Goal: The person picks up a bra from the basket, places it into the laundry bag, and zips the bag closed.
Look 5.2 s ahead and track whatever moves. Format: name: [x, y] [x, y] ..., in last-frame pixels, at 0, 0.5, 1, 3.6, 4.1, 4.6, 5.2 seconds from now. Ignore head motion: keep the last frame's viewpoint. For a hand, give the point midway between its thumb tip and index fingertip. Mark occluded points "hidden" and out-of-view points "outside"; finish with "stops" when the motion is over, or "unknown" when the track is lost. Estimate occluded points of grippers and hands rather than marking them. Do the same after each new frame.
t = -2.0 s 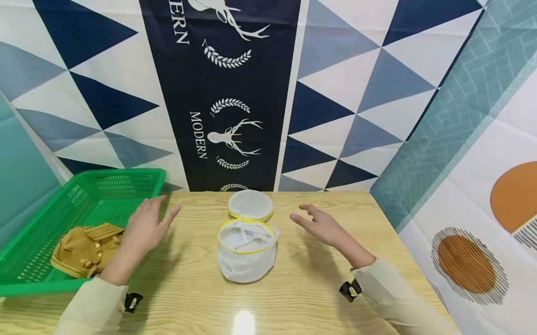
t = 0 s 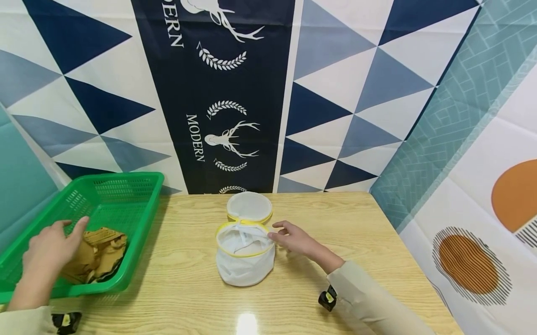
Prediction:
mustard yellow bra: [94, 254] [94, 254] [94, 254] hidden hidden [91, 234] [85, 231]
left hand: [82, 220] [67, 227] [65, 234] unknown

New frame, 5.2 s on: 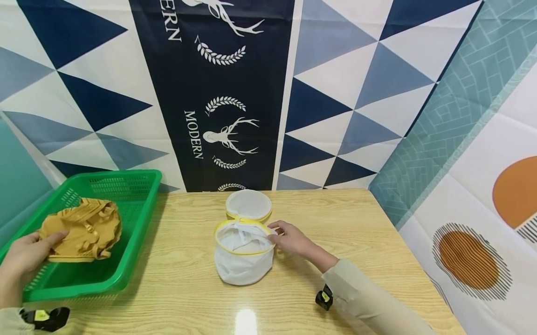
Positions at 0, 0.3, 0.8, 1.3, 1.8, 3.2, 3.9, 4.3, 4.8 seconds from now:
mustard yellow bra: [82, 231] [84, 227] [88, 223] [98, 216] [111, 209] [133, 206] [141, 206] [148, 207] [158, 209]
left hand: [67, 239] [70, 235] [73, 231] [87, 222] [101, 215] [126, 205] [135, 203] [142, 202] [151, 201]

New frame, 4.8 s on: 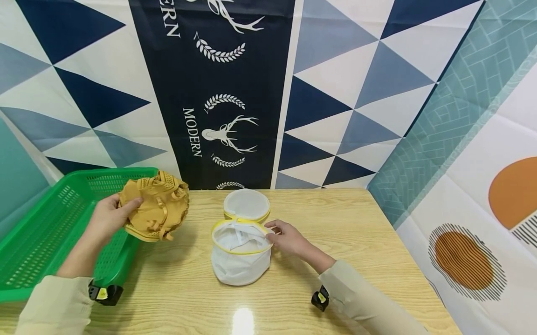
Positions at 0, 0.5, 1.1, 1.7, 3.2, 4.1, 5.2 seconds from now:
mustard yellow bra: [155, 207] [161, 207] [171, 207] [181, 205] [208, 203] [219, 204] [234, 209]
left hand: [148, 199] [154, 200] [164, 198] [175, 193] [204, 189] [221, 187] [240, 191]

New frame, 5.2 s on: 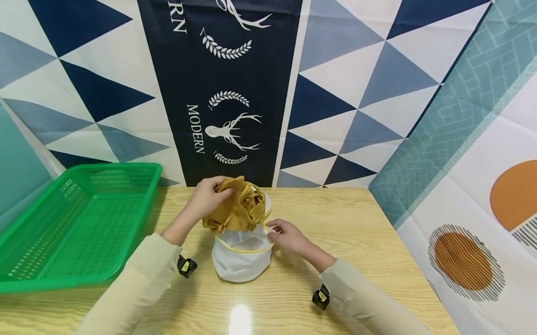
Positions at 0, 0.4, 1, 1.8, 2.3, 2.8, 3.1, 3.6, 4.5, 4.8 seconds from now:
mustard yellow bra: [237, 207] [241, 205] [242, 199] [242, 205] [242, 212] [243, 218] [243, 220] [243, 224] [242, 228] [242, 228]
left hand: [243, 188] [248, 187] [246, 180] [248, 189] [249, 194] [249, 201] [251, 203] [253, 207] [254, 212] [254, 213]

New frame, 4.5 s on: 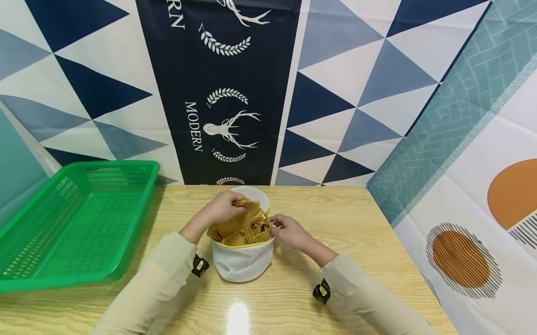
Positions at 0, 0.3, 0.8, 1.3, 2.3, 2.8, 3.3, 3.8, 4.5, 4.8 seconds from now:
mustard yellow bra: [241, 226] [241, 227] [242, 228] [244, 230] [248, 234] [249, 234] [248, 233] [241, 231] stops
left hand: [252, 211] [253, 212] [256, 214] [254, 218] [262, 228] [264, 230] [264, 224] [248, 213] [223, 214] [223, 223]

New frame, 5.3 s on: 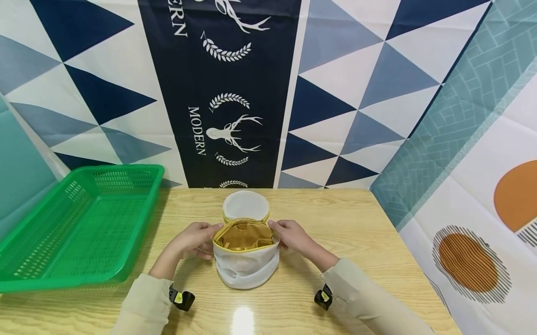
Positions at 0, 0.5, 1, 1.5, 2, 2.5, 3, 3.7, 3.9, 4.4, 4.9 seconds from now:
mustard yellow bra: [244, 235] [244, 235] [244, 237] [244, 239] [244, 240] [245, 240] [244, 240] [243, 244] stops
right hand: [277, 227] [277, 229] [275, 230] [273, 229] [272, 231] [272, 229] [272, 230] [270, 235] [269, 238] [267, 231] [264, 237]

